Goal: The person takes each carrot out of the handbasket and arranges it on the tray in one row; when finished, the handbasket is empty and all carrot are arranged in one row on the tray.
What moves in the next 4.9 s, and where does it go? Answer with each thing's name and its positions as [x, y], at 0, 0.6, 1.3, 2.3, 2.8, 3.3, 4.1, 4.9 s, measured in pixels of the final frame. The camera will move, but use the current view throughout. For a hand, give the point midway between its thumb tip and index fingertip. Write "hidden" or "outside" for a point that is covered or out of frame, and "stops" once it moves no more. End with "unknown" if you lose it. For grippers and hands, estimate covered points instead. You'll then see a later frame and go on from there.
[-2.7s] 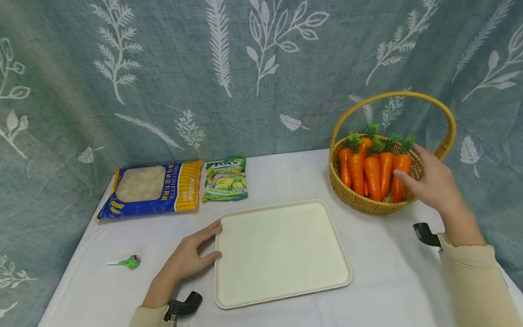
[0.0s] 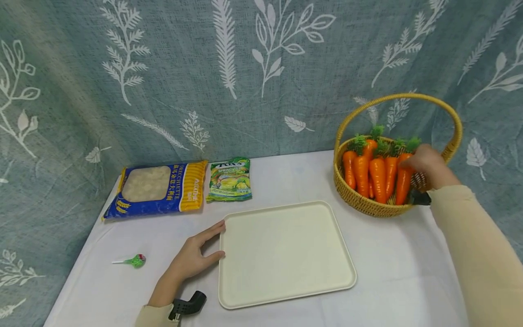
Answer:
orange carrot with green top: hidden [404, 170] [401, 170] [327, 207] [285, 229] [254, 247] [238, 261] [233, 264]

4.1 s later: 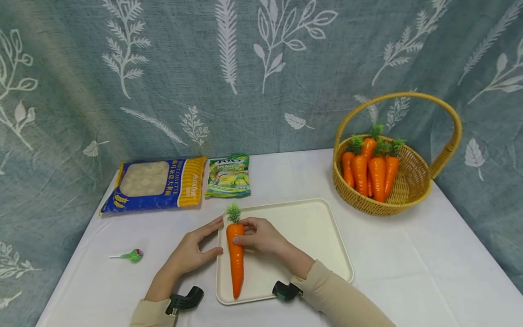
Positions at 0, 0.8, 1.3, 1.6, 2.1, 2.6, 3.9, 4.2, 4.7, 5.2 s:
right hand: [226, 230] [228, 229] [237, 215] [248, 205] [289, 179] [347, 155] unknown

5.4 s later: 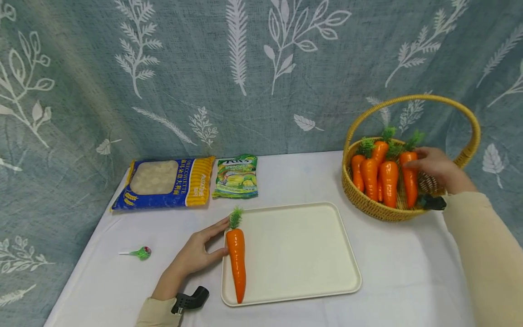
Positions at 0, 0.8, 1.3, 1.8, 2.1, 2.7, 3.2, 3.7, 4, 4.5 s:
orange carrot with green top: [409, 176] [408, 171] [387, 178] [354, 199] [325, 215] [278, 239] [256, 254] [255, 257] stops
right hand: [393, 156] [394, 148] [377, 153] [345, 174] [314, 189] [267, 211] [245, 225] [243, 230] stops

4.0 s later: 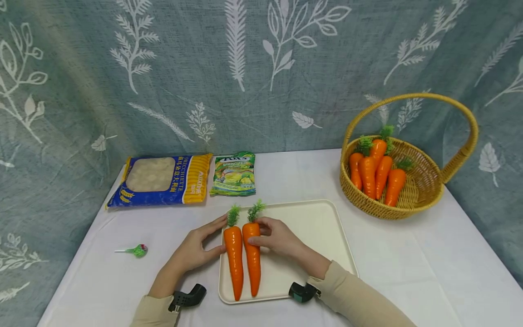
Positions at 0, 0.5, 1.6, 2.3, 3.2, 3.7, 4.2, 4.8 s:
right hand: [241, 228] [243, 228] [255, 222] [266, 207] [345, 169] [379, 155] [384, 154] [389, 163]

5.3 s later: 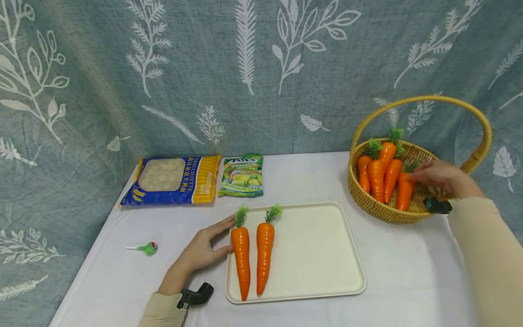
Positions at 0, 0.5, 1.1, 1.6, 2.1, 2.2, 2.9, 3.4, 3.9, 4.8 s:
orange carrot with green top: [405, 191] [406, 193] [405, 192] [409, 186] [408, 176] [409, 173] [398, 180] [358, 202] [314, 228] [284, 254]
right hand: [395, 174] [392, 177] [386, 182] [392, 166] [395, 154] [395, 151] [390, 154] [348, 177] [303, 202] [274, 228]

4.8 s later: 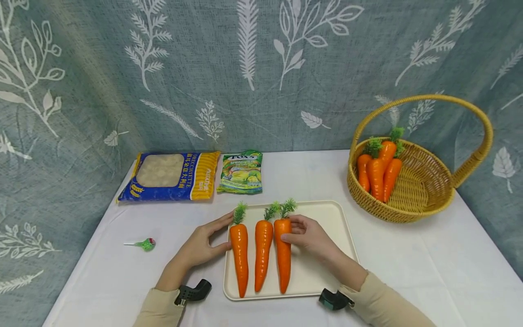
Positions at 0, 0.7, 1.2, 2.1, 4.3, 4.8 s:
right hand: [273, 225] [269, 232] [270, 230] [315, 188] [382, 160] [380, 164]

